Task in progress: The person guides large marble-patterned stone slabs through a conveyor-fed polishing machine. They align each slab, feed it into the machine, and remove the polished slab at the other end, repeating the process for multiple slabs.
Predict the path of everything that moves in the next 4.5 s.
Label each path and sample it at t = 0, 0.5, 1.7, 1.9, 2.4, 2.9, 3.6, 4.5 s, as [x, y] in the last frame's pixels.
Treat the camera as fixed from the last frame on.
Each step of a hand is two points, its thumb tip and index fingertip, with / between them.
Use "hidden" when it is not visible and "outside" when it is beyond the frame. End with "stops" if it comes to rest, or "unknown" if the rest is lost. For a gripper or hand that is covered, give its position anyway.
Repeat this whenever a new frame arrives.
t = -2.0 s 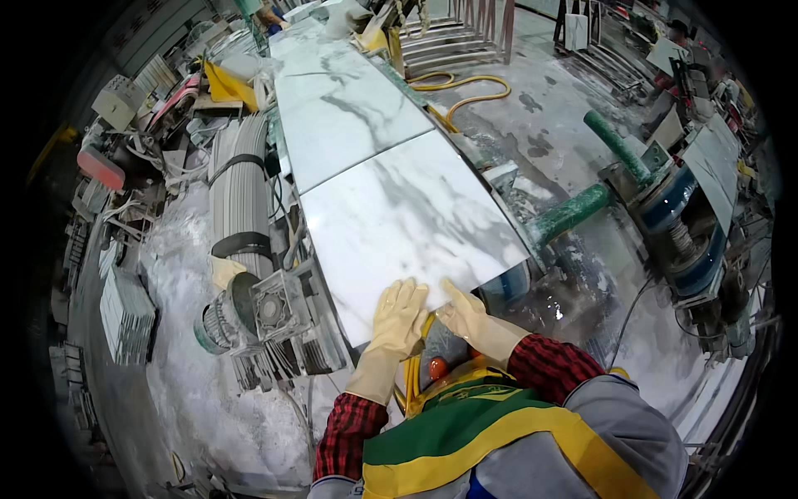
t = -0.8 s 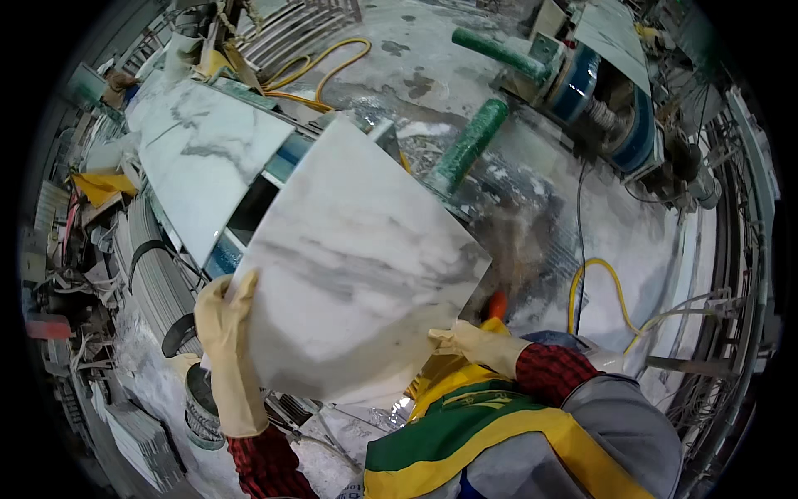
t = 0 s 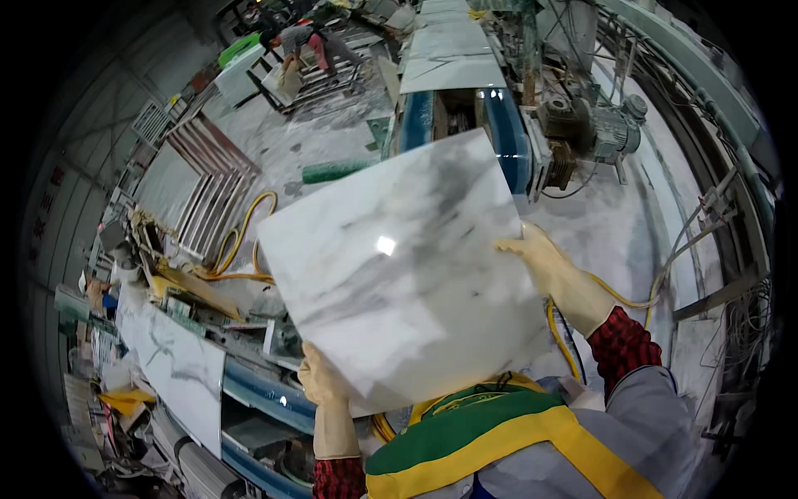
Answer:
white marble slab with grey veins: [405, 268] [450, 172] [440, 79] [444, 79] [448, 94] [445, 89] stops
left hand: [306, 342]/[326, 354] [372, 242]/[374, 251] [386, 183]/[391, 195] [391, 177]/[395, 187] [407, 194]/[422, 204] [406, 183]/[421, 193] [409, 180]/[422, 191] [407, 176]/[421, 188]
right hand: [497, 243]/[492, 235] [526, 217]/[529, 209] [525, 172]/[520, 178] [523, 189]/[519, 176] [502, 188]/[499, 203] [502, 184]/[499, 196] [501, 179]/[496, 190] [501, 176]/[497, 189]

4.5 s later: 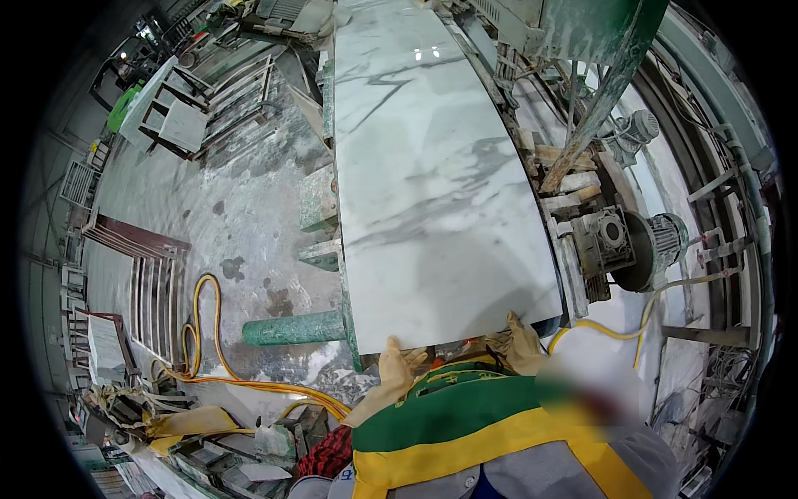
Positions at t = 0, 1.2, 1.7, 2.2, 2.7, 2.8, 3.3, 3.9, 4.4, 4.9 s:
white marble slab with grey veins: [443, 237] [434, 228] [421, 245] [401, 239] [412, 241] [413, 221] [416, 257] stops
left hand: [387, 334]/[407, 338] [409, 320]/[422, 345] [375, 360]/[394, 366] [321, 457]/[330, 450] outside outside outside outside outside outside
right hand: [512, 311]/[503, 315] [493, 298]/[493, 325] [424, 308]/[412, 284] [510, 277]/[499, 254] [519, 257]/[515, 232] [511, 243]/[508, 221] [507, 353]/[503, 335] [512, 406]/[512, 391] outside/[388, 498] outside

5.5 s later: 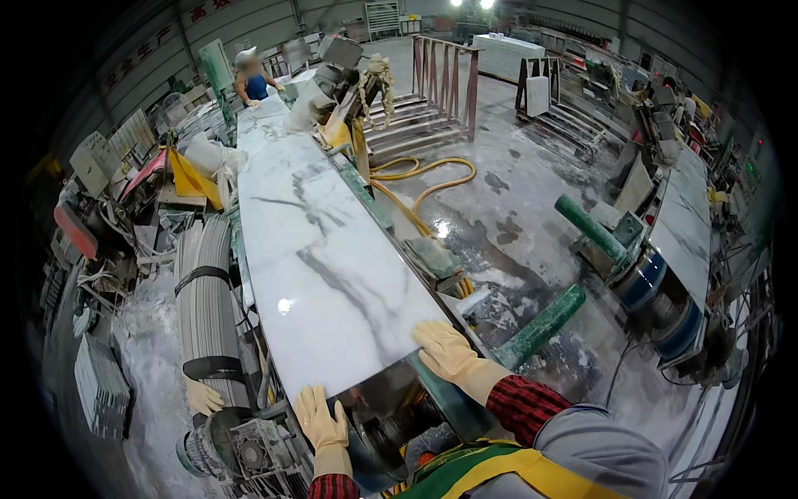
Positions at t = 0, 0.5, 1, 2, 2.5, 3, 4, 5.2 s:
white marble slab with a bold dark vein: [339, 299] [337, 302] [340, 308] [342, 308] [343, 308] [348, 312] [349, 324] [356, 331]

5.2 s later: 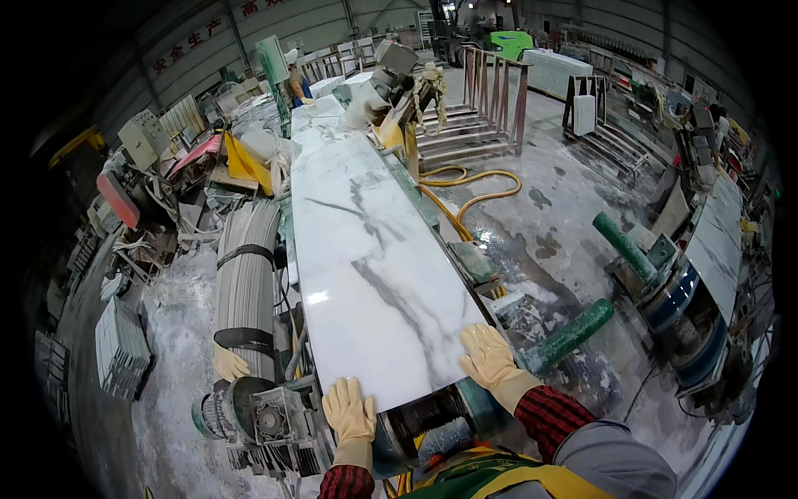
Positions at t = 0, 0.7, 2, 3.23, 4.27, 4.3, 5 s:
white marble slab with a bold dark vein: [393, 318] [391, 317] [391, 322] [407, 339] [433, 382] [436, 384] [432, 392]
right hand: [462, 359]/[465, 332] [465, 362]/[468, 337] [474, 369]/[474, 348] [461, 414]/[457, 397] [453, 444]/[447, 443] [456, 451]/[449, 451] [444, 462]/[439, 471]

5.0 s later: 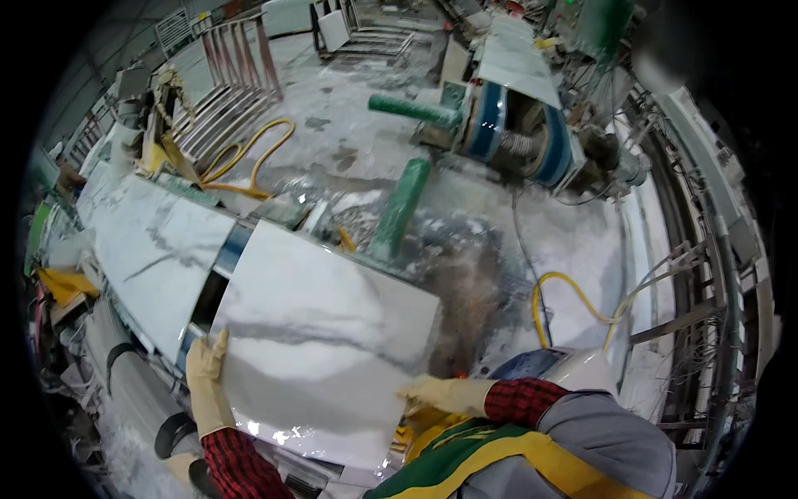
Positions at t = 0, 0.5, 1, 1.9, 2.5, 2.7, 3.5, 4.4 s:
white marble slab with a bold dark vein: [324, 343] [333, 335] [446, 197] [524, 156] [520, 128] [521, 121] [524, 104] [526, 106]
left hand: [226, 337]/[208, 338] [238, 385]/[227, 397] [329, 253]/[335, 276] [455, 146]/[452, 161] [462, 130]/[460, 142] [463, 129]/[459, 135] [473, 119]/[464, 112] [479, 116]/[470, 106]
right hand: [393, 391]/[398, 401] [415, 390]/[416, 390] [519, 228]/[515, 233] [560, 194]/[565, 197] [572, 172]/[560, 180] [570, 194]/[561, 204] [567, 169]/[560, 180] [561, 197]/[564, 194]

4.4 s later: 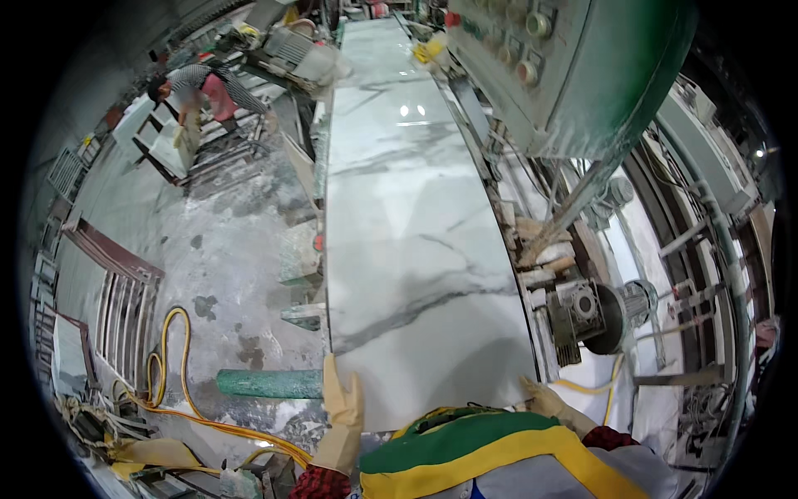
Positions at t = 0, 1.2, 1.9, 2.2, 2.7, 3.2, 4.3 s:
white marble slab with a bold dark vein: [424, 312] [409, 326] [407, 325] [404, 304] [417, 297] stops
left hand: [352, 376]/[330, 355] [351, 435]/[339, 416] [339, 496]/[321, 489] outside outside outside outside
right hand: [518, 406]/[523, 379] [394, 401]/[380, 374] [432, 375]/[415, 358] [469, 344]/[453, 326] [511, 326]/[510, 307] outside outside

